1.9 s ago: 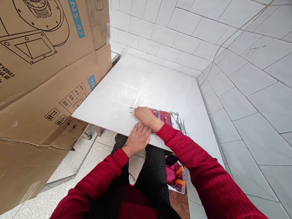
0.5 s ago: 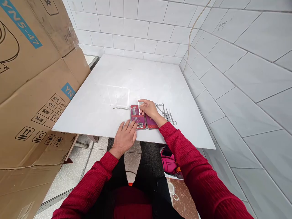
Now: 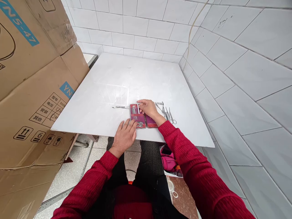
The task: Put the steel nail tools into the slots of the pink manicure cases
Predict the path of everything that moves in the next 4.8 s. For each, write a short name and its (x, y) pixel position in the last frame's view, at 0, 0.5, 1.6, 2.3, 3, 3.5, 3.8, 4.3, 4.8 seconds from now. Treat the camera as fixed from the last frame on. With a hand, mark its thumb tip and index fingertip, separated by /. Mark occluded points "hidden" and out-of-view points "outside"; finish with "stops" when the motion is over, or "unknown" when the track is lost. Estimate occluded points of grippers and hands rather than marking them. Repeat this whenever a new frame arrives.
thin steel nail pick: (121, 107) (121, 107) (121, 107) (121, 111) (118, 113) (119, 113) (121, 110) (128, 109) (137, 108)
right hand: (140, 105)/(136, 103) (142, 106)/(136, 106) (127, 108)/(128, 111) (127, 110)/(126, 110) (123, 115)/(121, 114) (119, 120)/(117, 114) (121, 118)/(122, 113) (129, 117)/(127, 109) (137, 113)/(136, 101)

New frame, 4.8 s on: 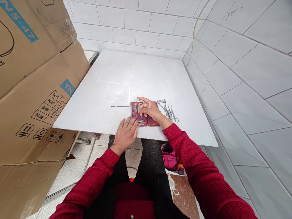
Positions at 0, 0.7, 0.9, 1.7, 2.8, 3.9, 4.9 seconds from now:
flat steel cuticle tool: (120, 106) (120, 106) (120, 106) (120, 106) (119, 109) (144, 100) (143, 103)
right hand: (138, 111)/(137, 99) (142, 106)/(140, 99) (143, 105)/(139, 101) (145, 105)/(138, 105) (124, 107)/(123, 109) (142, 103)/(142, 103) (143, 105)/(142, 96)

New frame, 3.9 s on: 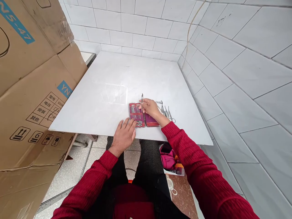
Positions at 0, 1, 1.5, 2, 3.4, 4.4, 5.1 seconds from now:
flat steel cuticle tool: (142, 101) (141, 104) (140, 107) (140, 107) (139, 106) hidden hidden
right hand: (140, 104)/(139, 104) (140, 106)/(140, 98) (141, 105)/(138, 96) (141, 104)/(138, 95) (143, 104)/(137, 102) (154, 99)/(146, 97) (158, 104)/(152, 104)

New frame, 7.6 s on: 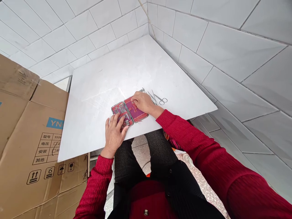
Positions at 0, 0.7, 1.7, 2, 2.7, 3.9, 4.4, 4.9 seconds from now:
left hand: (127, 126)/(125, 117) (130, 127)/(126, 118) (131, 126)/(126, 117) (119, 125)/(117, 118) (123, 127)/(121, 120) (120, 128)/(119, 121) (119, 129)/(119, 122) (120, 130)/(120, 124)

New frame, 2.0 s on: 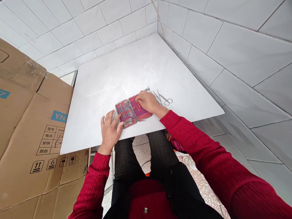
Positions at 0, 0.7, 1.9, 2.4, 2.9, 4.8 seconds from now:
left hand: (122, 122)/(121, 115) (126, 124)/(125, 117) (123, 125)/(123, 118) (122, 127)/(122, 120) stops
right hand: (140, 99)/(136, 102) (140, 100)/(136, 102) (140, 99)/(135, 102) (140, 97)/(135, 100) (140, 98)/(135, 100) (134, 143)/(131, 149)

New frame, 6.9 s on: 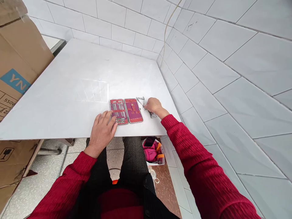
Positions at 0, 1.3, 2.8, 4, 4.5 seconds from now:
small steel nail tool: (145, 108) (146, 100) (143, 103) (143, 107) hidden
left hand: (116, 124)/(117, 118) (116, 124)/(117, 117) (117, 126)/(119, 123) stops
right hand: (146, 107)/(147, 108) (141, 99)/(144, 100) (135, 103)/(134, 99) (139, 105)/(133, 104) (146, 101)/(143, 100)

